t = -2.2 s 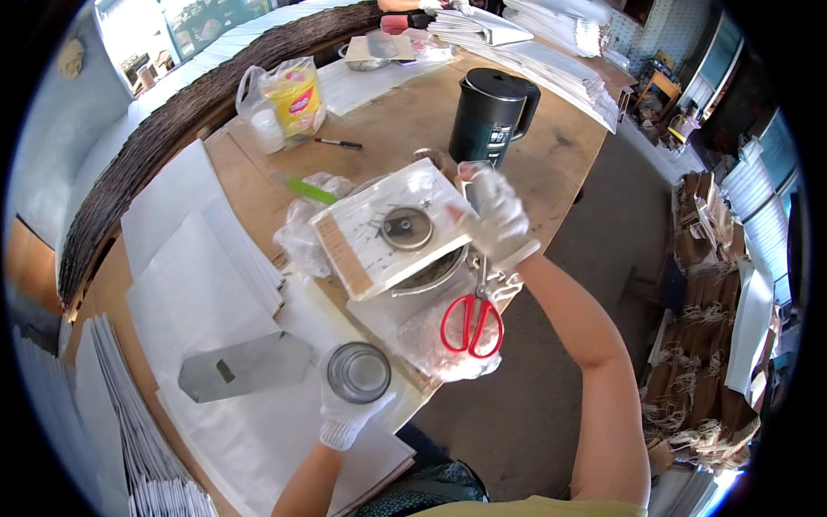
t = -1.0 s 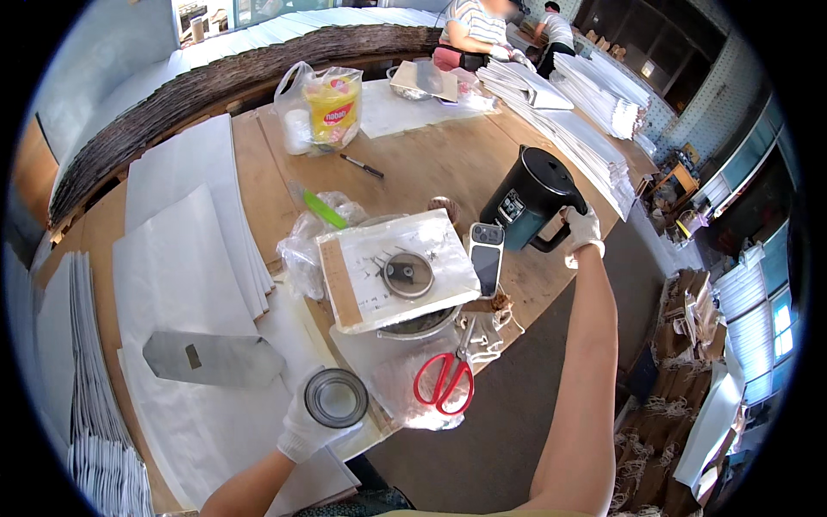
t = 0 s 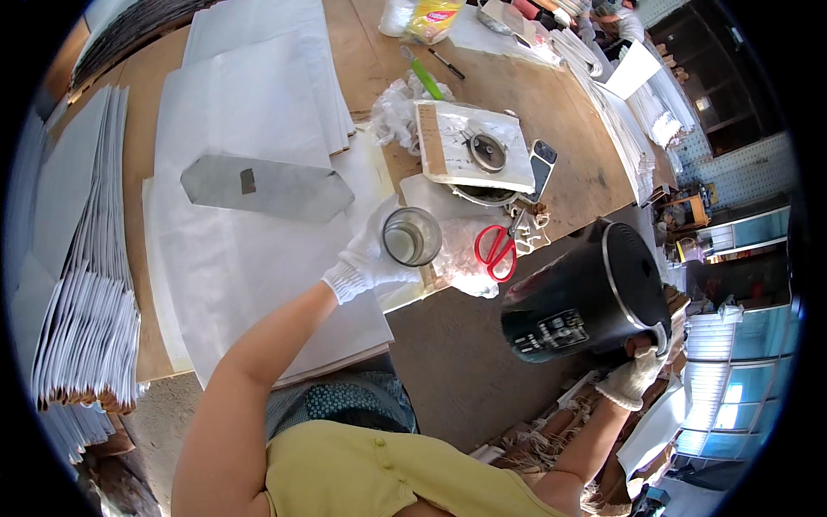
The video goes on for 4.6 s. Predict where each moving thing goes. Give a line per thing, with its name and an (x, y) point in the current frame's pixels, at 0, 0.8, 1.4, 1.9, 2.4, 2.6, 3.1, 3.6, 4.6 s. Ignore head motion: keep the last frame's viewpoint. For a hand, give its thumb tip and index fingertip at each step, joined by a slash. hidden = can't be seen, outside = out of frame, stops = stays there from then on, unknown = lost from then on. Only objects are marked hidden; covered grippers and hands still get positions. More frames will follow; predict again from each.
black electric kettle: (585, 295) (509, 301) (511, 295) (514, 297) (523, 300) (525, 300) (521, 303) (510, 302) (612, 205)
left hand: (416, 280)/(396, 200) (345, 225)/(343, 200) (346, 225)/(347, 203) (346, 227)/(349, 205) (347, 228)/(351, 207) (347, 229)/(350, 208) (347, 229)/(351, 208) (345, 229)/(350, 210) (339, 250)/(344, 226)
right hand: (649, 345)/(653, 317) (577, 310)/(583, 268) (580, 291)/(590, 247) (583, 291)/(595, 243) (592, 295)/(603, 248) (592, 295)/(605, 249) (590, 298)/(603, 246) (578, 309)/(595, 265) (642, 223)/(652, 221)

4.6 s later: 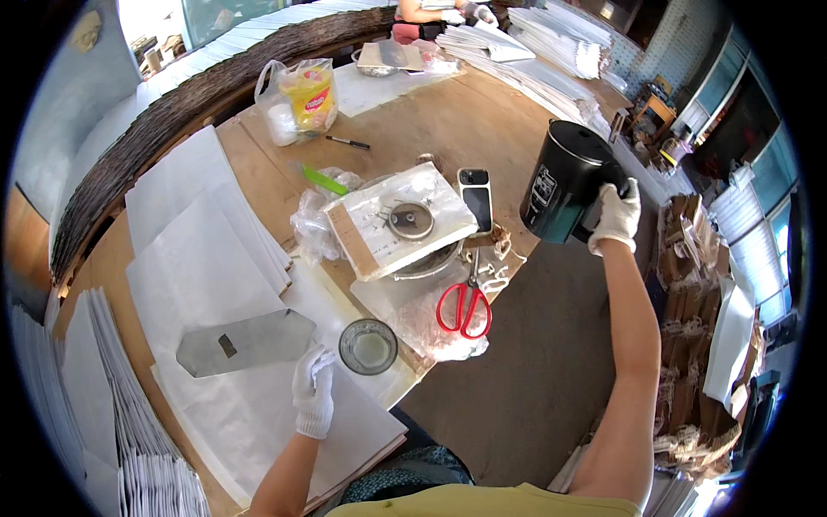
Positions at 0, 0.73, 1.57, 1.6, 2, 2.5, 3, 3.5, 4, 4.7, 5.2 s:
black electric kettle: (566, 184) (509, 147) stops
clear glass cup: (368, 346) (368, 346) (368, 346) (368, 346) (368, 346) (354, 330) (377, 147) (363, 156) stops
round cup lid: (410, 220) (410, 220) (380, 319) (374, 333) (371, 342) (378, 314) (385, 127) (370, 143) stops
left hand: (327, 370)/(320, 349) (334, 374)/(323, 352) (337, 365)/(329, 346) (340, 363)/(332, 343) (340, 362)/(331, 343) (341, 368)/(335, 352) (347, 375)/(342, 357) (347, 377)/(342, 359) (314, 375)/(311, 359) (246, 485)/(235, 468) (246, 475)/(245, 475)
right hand: (604, 184)/(613, 173) (495, 153)/(517, 133) (385, 352)/(394, 297) (384, 373)/(394, 321) (378, 370)/(378, 320) (377, 348)/(358, 283) (376, 148)/(392, 108) (379, 161)/(392, 119) (369, 423)/(344, 396) (409, 426)/(361, 394) (396, 425)/(367, 415)

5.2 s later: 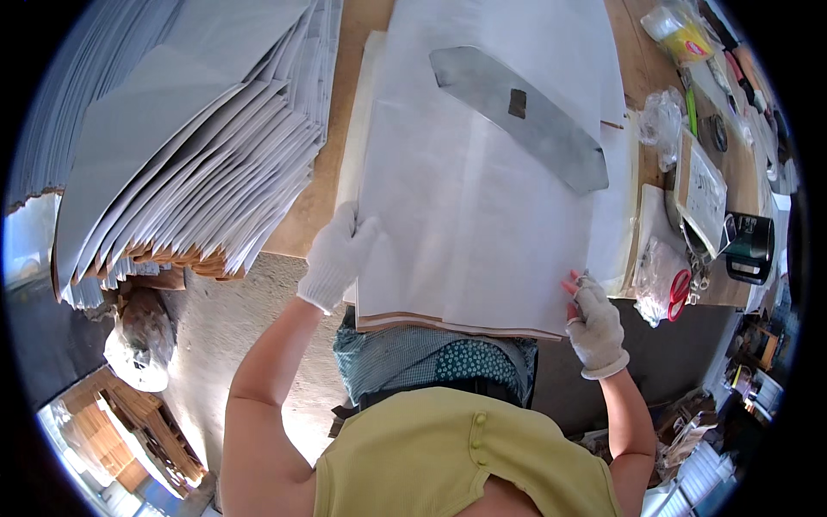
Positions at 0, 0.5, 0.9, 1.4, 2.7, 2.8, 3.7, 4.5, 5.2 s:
white paper bag with brown lining: (488, 149) (488, 151) (490, 150) (485, 151) (493, 112) (502, 112) (502, 149) (486, 169) (490, 168)
left hand: (374, 224)/(360, 220) (360, 228)/(365, 218) (380, 176)/(370, 198) (441, 186)/(434, 162) (470, 157)/(485, 116) (481, 157)/(498, 118) (525, 247)/(525, 231) (514, 177)/(490, 168) (416, 196)/(420, 157)
right hand: (572, 313)/(567, 283) (599, 260)/(594, 253) (592, 208)/(593, 195) (592, 194)/(592, 190) (610, 167)/(613, 154) (613, 179)/(617, 166) (586, 241)/(587, 234) (528, 268)/(537, 233) (506, 232)/(524, 182)

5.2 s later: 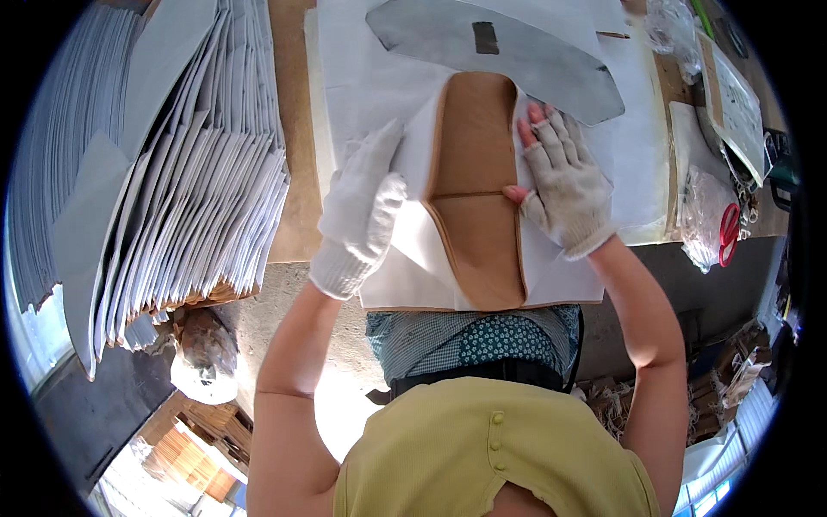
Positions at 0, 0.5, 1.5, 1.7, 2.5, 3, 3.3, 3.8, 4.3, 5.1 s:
gray metal template plate: (496, 48) (496, 48) (496, 48) (496, 48) (501, 193) (482, 190) (476, 187) (478, 183) (545, 171) (545, 171)
white paper bag with brown lining: (478, 116) (447, 106) (471, 102) (463, 82) (457, 114) (457, 114) (472, 123) (480, 132) stops
left hand: (397, 170)/(391, 126) (320, 137)/(372, 121) (479, 137)/(446, 81) (466, 159)/(439, 101) (390, 221)/(383, 189) (384, 230)/(377, 215) (431, 240)/(427, 235) (441, 230)/(437, 206) (453, 176)/(445, 155) (461, 180)/(453, 154)
right hand: (519, 184)/(526, 122) (399, 202)/(398, 168) (491, 296)/(468, 279) (515, 125)/(509, 97) (618, 193)/(623, 172) (597, 185)/(603, 166) (581, 179)/(580, 148) (576, 224)/(577, 190) (576, 202)/(573, 133) (487, 172)/(478, 135)

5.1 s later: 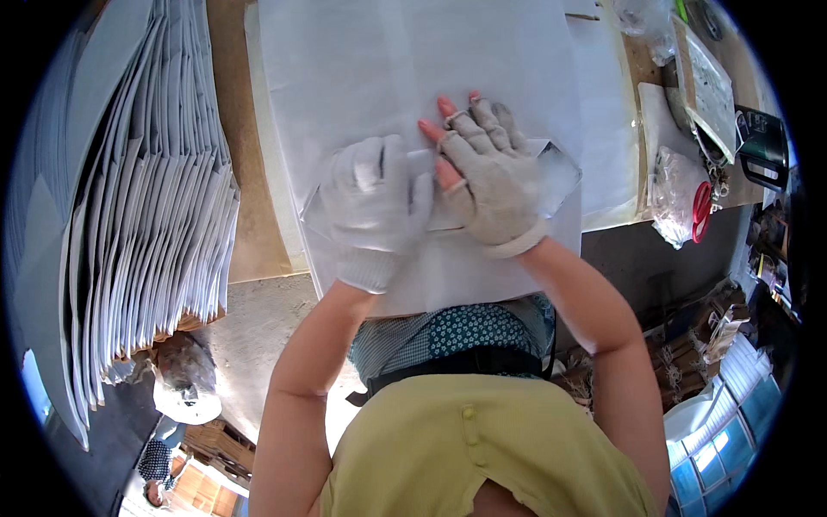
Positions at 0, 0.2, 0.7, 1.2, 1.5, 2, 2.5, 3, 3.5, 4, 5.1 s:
gray metal template plate: (446, 190) (442, 177) (434, 152) outside (443, 59) (455, 54) stops
white paper bag with brown lining: (433, 116) (422, 113) (413, 100) (49, 122) (99, 152) (51, 186) stops
white paper bag with brown lining: hidden hidden hidden (400, 110) (400, 110) (416, 119) (421, 96) (419, 92) (424, 93) (427, 69) (479, 151)
left hand: (417, 177)/(407, 150) (392, 176)/(386, 144) (300, 199)/(318, 188) unknown
right hand: (445, 165)/(433, 127) (459, 168)/(440, 130) (543, 179)/(560, 123) (641, 59)/(638, 38) (565, 160)/(576, 111) (590, 250)/(597, 228) (623, 146)/(614, 123) (565, 106)/(566, 99) (330, 159)/(312, 122) (541, 118)/(556, 79) (538, 193)/(539, 171)

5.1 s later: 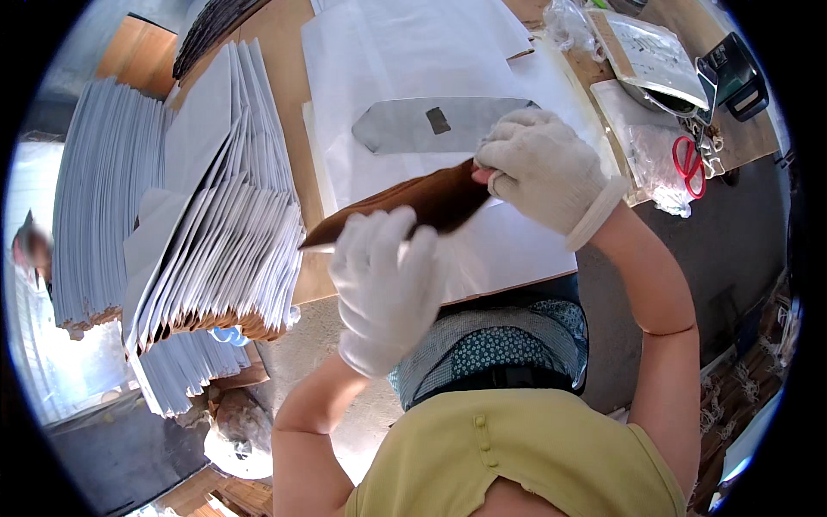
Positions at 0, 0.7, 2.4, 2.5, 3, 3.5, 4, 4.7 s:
gray metal template plate: (443, 124) (443, 124) (443, 124) (443, 124) (467, 118) (478, 213) (457, 222) (453, 221)
white paper bag with brown lining: (426, 155) (459, 148) (419, 165) (417, 164) (405, 145) (403, 168) (403, 168) (416, 174)
left hand: (435, 253)/(432, 232) (503, 212)/(501, 199) (427, 206)/(396, 173) (433, 199)/(402, 165) (425, 233)/(393, 196) (393, 263)/(383, 239) (392, 269)/(385, 259) (430, 264)/(419, 246)
right hand: (501, 187)/(497, 172) (559, 200)/(551, 181) (481, 309)/(460, 298) (481, 310)/(458, 298) (547, 135)/(557, 120) (578, 174)/(570, 152) (539, 178)/(532, 157) (541, 230)/(528, 199)

